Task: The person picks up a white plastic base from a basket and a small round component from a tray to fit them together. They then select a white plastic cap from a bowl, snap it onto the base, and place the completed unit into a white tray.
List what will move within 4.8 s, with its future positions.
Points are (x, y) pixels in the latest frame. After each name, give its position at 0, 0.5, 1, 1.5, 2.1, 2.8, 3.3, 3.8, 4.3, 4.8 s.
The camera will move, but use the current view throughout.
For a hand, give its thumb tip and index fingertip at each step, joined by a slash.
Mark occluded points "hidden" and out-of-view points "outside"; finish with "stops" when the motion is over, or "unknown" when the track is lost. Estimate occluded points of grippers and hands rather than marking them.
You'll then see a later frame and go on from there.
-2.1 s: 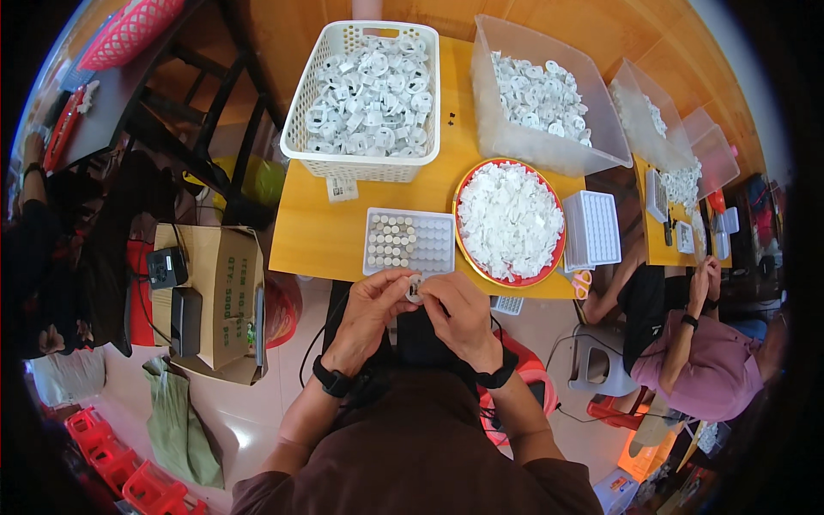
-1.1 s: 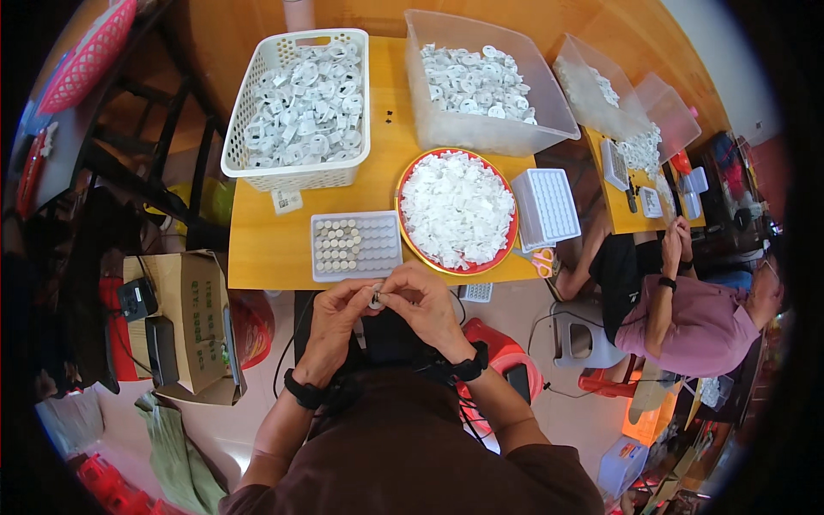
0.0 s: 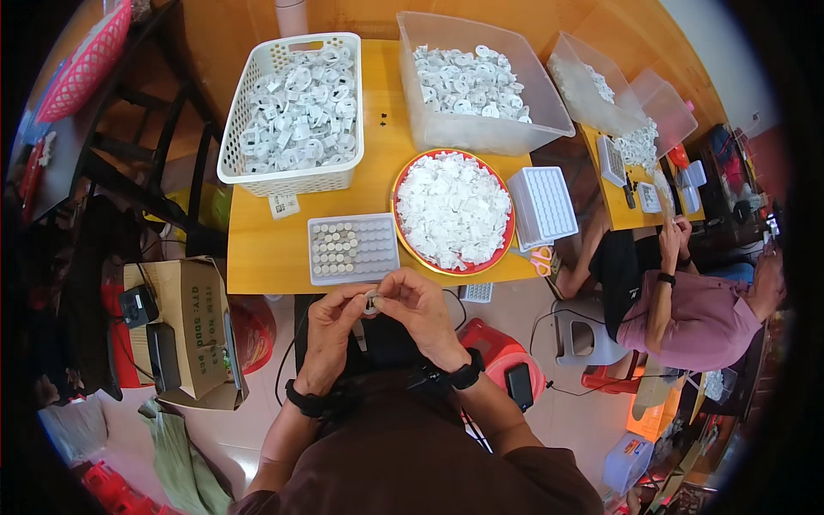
small white plastic cap: hidden hidden hidden hidden (475, 236) (421, 263) (379, 303) (366, 310) (368, 311) (372, 297)
left hand: (363, 297)/(374, 289) (362, 301)/(375, 293) (369, 300)/(382, 294) (351, 295)/(364, 289) (353, 298)/(367, 294) (346, 299)/(363, 293) (350, 298)/(366, 291) (355, 301)/(373, 294) (355, 300)/(372, 294) (365, 300)/(375, 286)
right hand: (377, 302)/(380, 292) (376, 304)/(380, 294) (381, 300)/(387, 286) (479, 235)/(484, 221) (477, 236)/(480, 225) (428, 266)/(422, 254) (388, 301)/(380, 293) (379, 312)/(369, 303) (378, 312)/(368, 303) (385, 300)/(380, 284)

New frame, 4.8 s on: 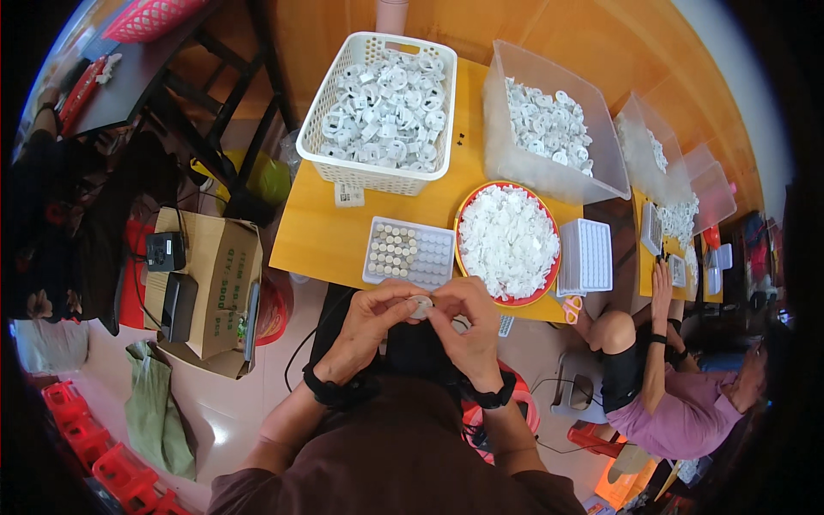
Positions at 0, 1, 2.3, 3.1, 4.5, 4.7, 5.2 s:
round white plastic base: (420, 306) (418, 298) (417, 295) (416, 297) (473, 278) hidden hidden
small white plastic cap: (421, 305) (418, 297) (417, 293) (416, 297) (473, 278) hidden hidden
left hand: (414, 306)/(426, 295) (415, 294)/(421, 286) (400, 307)/(413, 284) (404, 301)/(414, 281) (355, 281)/(358, 262) (353, 277)/(359, 263) (330, 236)/(336, 222)
right hand: (433, 310)/(434, 294) (424, 297)/(429, 291) (418, 300)/(421, 289) (421, 303)/(425, 288) (482, 285)/(484, 270) (578, 168)/(574, 155) (499, 255)/(498, 248)

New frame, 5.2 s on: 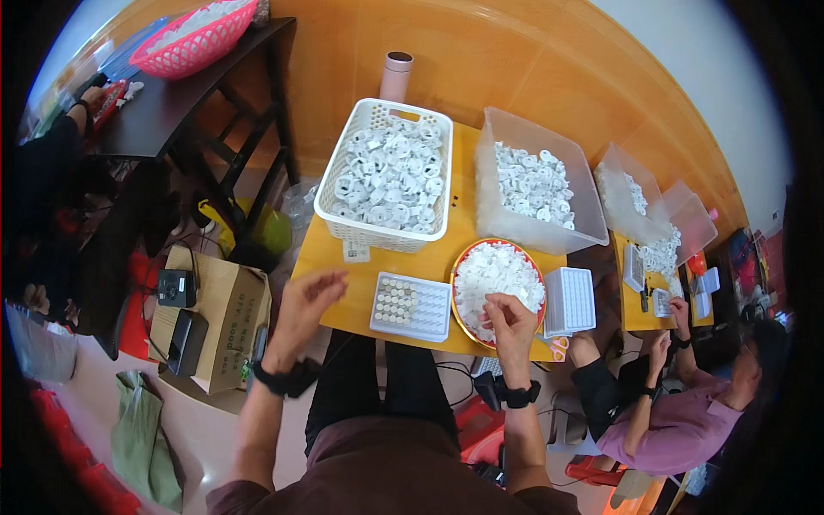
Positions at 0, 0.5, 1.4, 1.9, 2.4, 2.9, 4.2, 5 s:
round white plastic base: hidden hidden (350, 222) (358, 326) (382, 338) (409, 341) (417, 348) (416, 347)
small silver button battery: hidden hidden hidden hidden (422, 307) (427, 337) (418, 346) (416, 347)
left hand: (340, 289)/(345, 276) (374, 202)/(369, 188) (345, 226)/(350, 209) (340, 327)/(357, 311) (369, 335)/(385, 323) (400, 324)/(416, 328) (409, 339)/(421, 335) (406, 338)/(420, 336)
right hand: (489, 305)/(488, 299) (473, 340)/(472, 333) (444, 330)/(443, 324) (418, 308)/(415, 300) (426, 313)/(427, 304) (431, 341)/(432, 334) (425, 355)/(423, 347) (431, 364)/(426, 347)

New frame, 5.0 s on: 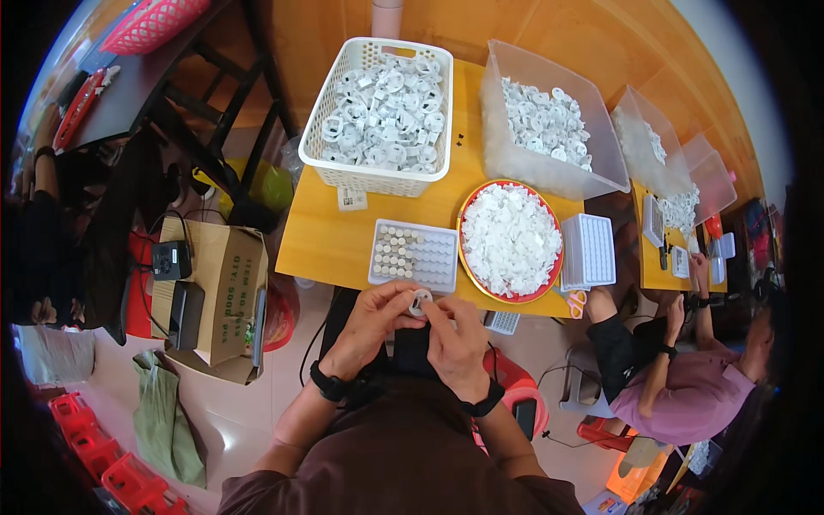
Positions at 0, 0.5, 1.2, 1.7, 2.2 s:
round white plastic base: (420, 303) (388, 299) (389, 298) (402, 301) (402, 304)
small silver button battery: (420, 303) (388, 299) (389, 298) (401, 301) (401, 304)
small silver button battery: hidden hidden (418, 268) (407, 297) (405, 303)
left hand: (408, 293)/(424, 290) (373, 290)/(390, 285) (374, 289)/(392, 285) (389, 291)/(406, 286) (390, 295)/(406, 290)
right hand: (437, 320)/(430, 302) (430, 268)/(424, 257) (424, 271)/(422, 264) (416, 304)/(414, 292) (415, 309)/(414, 299)

